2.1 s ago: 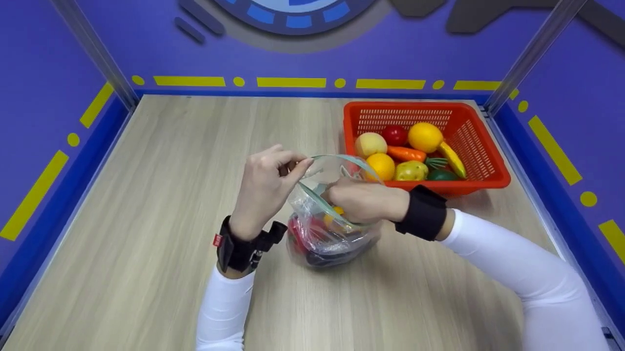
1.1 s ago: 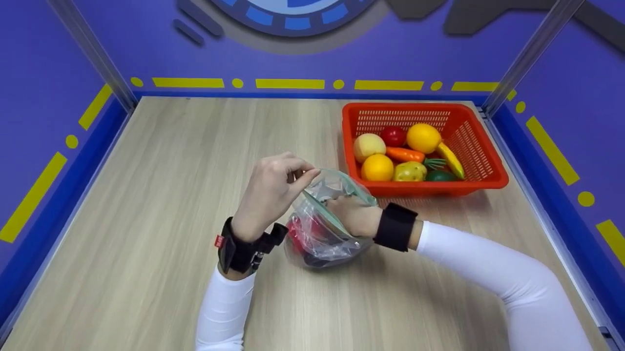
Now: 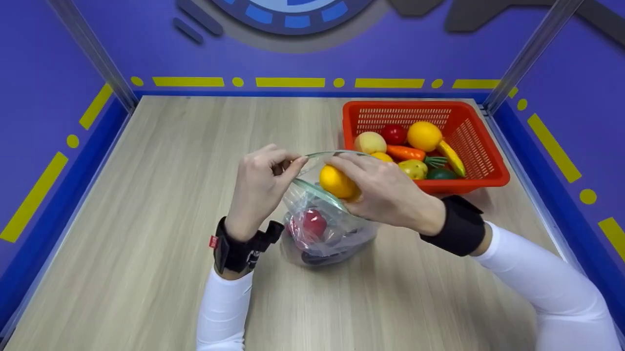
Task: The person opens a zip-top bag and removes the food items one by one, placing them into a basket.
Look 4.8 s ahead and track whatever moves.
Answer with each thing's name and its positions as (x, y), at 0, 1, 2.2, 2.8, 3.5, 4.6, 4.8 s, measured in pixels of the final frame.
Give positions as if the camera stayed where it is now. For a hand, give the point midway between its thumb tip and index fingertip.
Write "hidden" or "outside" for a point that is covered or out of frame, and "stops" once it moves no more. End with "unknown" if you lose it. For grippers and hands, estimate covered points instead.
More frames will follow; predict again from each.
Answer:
yellow mango: (340, 182) (438, 124) (459, 156) (464, 158) stops
left hand: (307, 165) (307, 165) (308, 164) (309, 165) (309, 165) (316, 171) (317, 172)
right hand: (334, 186) (436, 115) (452, 152) (436, 138) (357, 179) (320, 220) (319, 222)

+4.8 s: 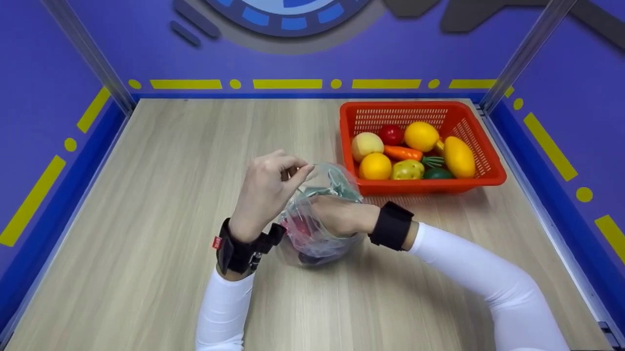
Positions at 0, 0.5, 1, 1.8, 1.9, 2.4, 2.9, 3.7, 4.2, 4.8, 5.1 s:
clear zip-top bag: (323, 214) (316, 216) (313, 197) (312, 193) (313, 193) (320, 194) (320, 193) (320, 193) (319, 193) (315, 195) (313, 199)
red bell pepper: (301, 229) (298, 227) (295, 197) (346, 188) (358, 186) (406, 139) (400, 139) (397, 144) stops
left hand: (314, 173) (315, 172) (303, 163) (300, 160) (300, 160) (300, 160) (300, 160) (300, 161) (301, 160) (304, 162) (309, 166)
right hand: (317, 223) (295, 232) (295, 189) (343, 189) (356, 185) (399, 138) (400, 139) (397, 137) (353, 172) (312, 201) (311, 212)

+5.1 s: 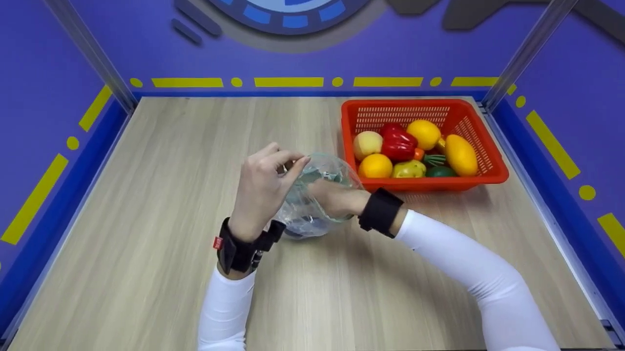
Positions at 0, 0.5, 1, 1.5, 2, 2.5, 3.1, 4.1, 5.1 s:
clear zip-top bag: (314, 197) (315, 204) (317, 184) (316, 186) (312, 182) (307, 174) (297, 150) (301, 150) (307, 154)
dark purple eggplant: (304, 227) (307, 210) (310, 194) (313, 177) (353, 178) (428, 147) (443, 150) (432, 166) (426, 168)
left hand: (310, 165) (314, 170) (310, 169) (308, 171) (303, 165) (286, 150) (278, 117) (281, 175) (296, 170)

